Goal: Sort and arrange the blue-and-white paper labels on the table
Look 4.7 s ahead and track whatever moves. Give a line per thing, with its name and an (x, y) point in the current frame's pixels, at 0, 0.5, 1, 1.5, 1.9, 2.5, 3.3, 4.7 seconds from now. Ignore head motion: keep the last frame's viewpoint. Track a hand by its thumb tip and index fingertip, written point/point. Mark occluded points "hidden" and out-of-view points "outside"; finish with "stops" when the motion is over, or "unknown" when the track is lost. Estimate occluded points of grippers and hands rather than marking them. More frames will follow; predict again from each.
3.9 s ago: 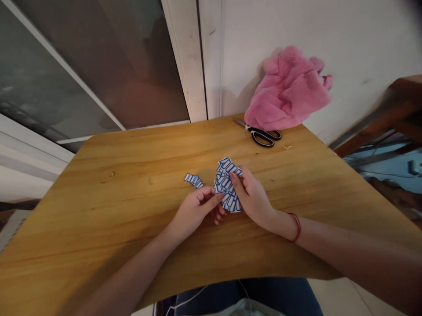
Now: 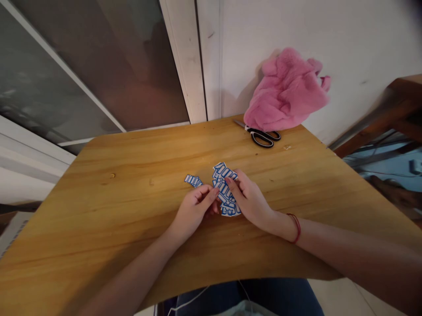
bunch of blue-and-white paper labels: (226, 190) (225, 191) (225, 188) (225, 189) (225, 189) (227, 188) (227, 189) (223, 199)
left hand: (221, 188)/(216, 203) (213, 183)/(209, 198) (229, 200)/(221, 206) (231, 204)/(225, 205) (226, 196)/(221, 213) (228, 197)/(222, 208) (230, 202)/(221, 215) (204, 180)/(211, 177)
right hand: (226, 179)/(230, 186) (225, 181)/(226, 185) (228, 178)/(227, 181) (227, 180)/(227, 183) (228, 179)/(227, 180) (228, 178)/(227, 180) (228, 178)/(227, 180) (223, 186)/(226, 198)

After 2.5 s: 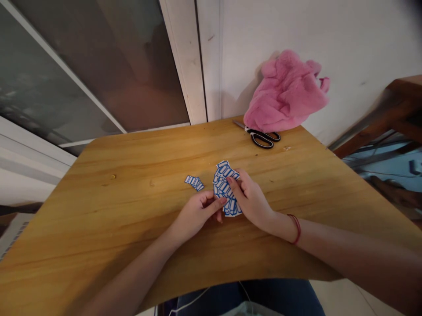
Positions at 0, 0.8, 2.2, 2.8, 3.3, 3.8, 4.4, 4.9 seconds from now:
bunch of blue-and-white paper labels: (227, 189) (227, 190) (223, 200) (224, 198) (225, 193) stops
left hand: (228, 198)/(222, 209) (229, 203)/(221, 216) (204, 182)/(211, 178) (212, 187)/(214, 195) (213, 187)/(218, 191) (212, 187)/(218, 192) (211, 188)/(207, 196) (203, 181)/(203, 190)
right hand: (228, 179)/(227, 181) (228, 179)/(227, 181) (222, 187)/(226, 199) (224, 183)/(226, 197) (222, 178)/(220, 193) (222, 178)/(217, 191) (222, 182)/(224, 196) (226, 181)/(230, 194)

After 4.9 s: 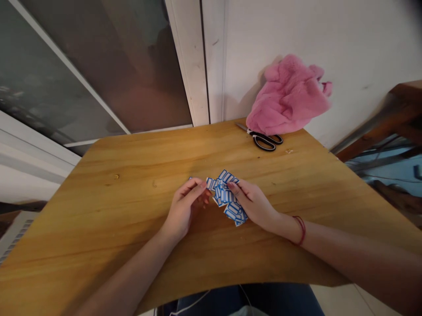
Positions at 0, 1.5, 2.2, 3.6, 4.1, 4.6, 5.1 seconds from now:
bunch of blue-and-white paper labels: (229, 197) (232, 191) (232, 192) (227, 202) (228, 203) (224, 208) (234, 185)
blue-and-white label strip: (211, 184) (190, 183) (194, 183) hidden hidden hidden hidden
left hand: (206, 183)/(207, 191) (195, 181)/(190, 180) (197, 177)/(201, 178) (221, 195)/(219, 188) (216, 193)/(215, 191) (212, 189)/(211, 183) (195, 175)/(195, 176)
right hand: (229, 183)/(233, 196) (231, 178)/(237, 193) (230, 178)/(238, 193) (222, 188)/(226, 200) (220, 190)/(218, 201) (218, 198)/(220, 208) (232, 176)/(236, 188)

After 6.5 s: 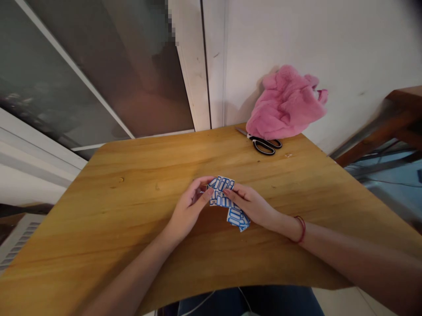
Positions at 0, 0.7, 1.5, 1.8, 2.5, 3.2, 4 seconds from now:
bunch of blue-and-white paper labels: (227, 200) (232, 188) (236, 184) (236, 184) (236, 185) (225, 213) (226, 213)
blue-and-white label strip: hidden (209, 185) (190, 178) (192, 179) (196, 182) stops
left hand: (212, 189)/(215, 180) (205, 185)/(205, 179) (186, 175)/(187, 171) (186, 175)/(186, 171) (215, 195)/(213, 194) (213, 190)/(215, 190) (211, 188)/(208, 191)
right hand: (224, 191)/(218, 197) (230, 179)/(229, 187) (234, 175)/(234, 184) (234, 175)/(233, 184) (233, 176)/(231, 184) (219, 202)/(221, 211) (218, 204)/(220, 212)

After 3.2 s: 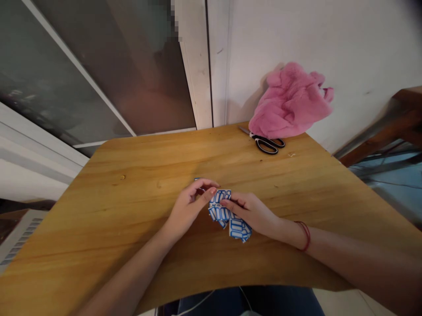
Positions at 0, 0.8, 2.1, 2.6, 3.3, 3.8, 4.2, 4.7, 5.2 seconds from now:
bunch of blue-and-white paper labels: (228, 212) (228, 212) (229, 215) (229, 213) (244, 185) (229, 217) (232, 211) (233, 212) (230, 203)
left hand: (215, 189)/(217, 189) (213, 187)/(209, 189) (224, 196)/(220, 199) (215, 187)/(214, 204) (210, 186)/(204, 192) (217, 192)/(216, 196) (214, 194)/(211, 194) (226, 199)/(217, 200) (212, 187)/(211, 186)
right hand: (221, 201)/(223, 211) (220, 203)/(222, 212) (220, 204)/(226, 215) (220, 205)/(223, 215) (239, 174)/(237, 183) (220, 207)/(227, 216) (226, 195)/(234, 206) (226, 195)/(236, 206) (227, 187)/(235, 199)

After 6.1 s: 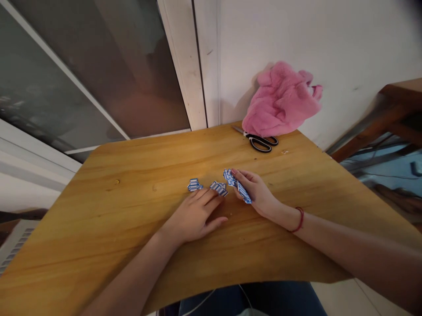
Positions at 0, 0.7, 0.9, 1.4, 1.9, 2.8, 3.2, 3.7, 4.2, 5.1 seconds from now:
bunch of blue-and-white paper labels: (237, 185) (235, 184) (235, 184) (229, 193) (225, 198) (219, 198) (221, 191) (224, 184) (221, 185) (215, 199)
small cluster of blue-and-white labels: (219, 189) (202, 187) (202, 187) (203, 186) (204, 186) (204, 186) (204, 186) hidden hidden hidden
left hand: (226, 220)/(226, 200) (205, 192)/(208, 176) (206, 190)/(214, 179) (222, 197)/(221, 184) (230, 202)/(227, 201) (222, 200)/(222, 198) (224, 201)/(221, 196) (218, 195)/(212, 192) (214, 193)/(209, 182) (219, 201)/(219, 182)
right hand: (233, 170)/(234, 180) (233, 169)/(233, 180) (232, 169)/(233, 180) (228, 179)/(231, 190) (225, 184)/(230, 194) (222, 196)/(226, 204) (226, 187)/(230, 199) (230, 182)/(237, 196) (226, 187)/(235, 200) (219, 193)/(230, 212)

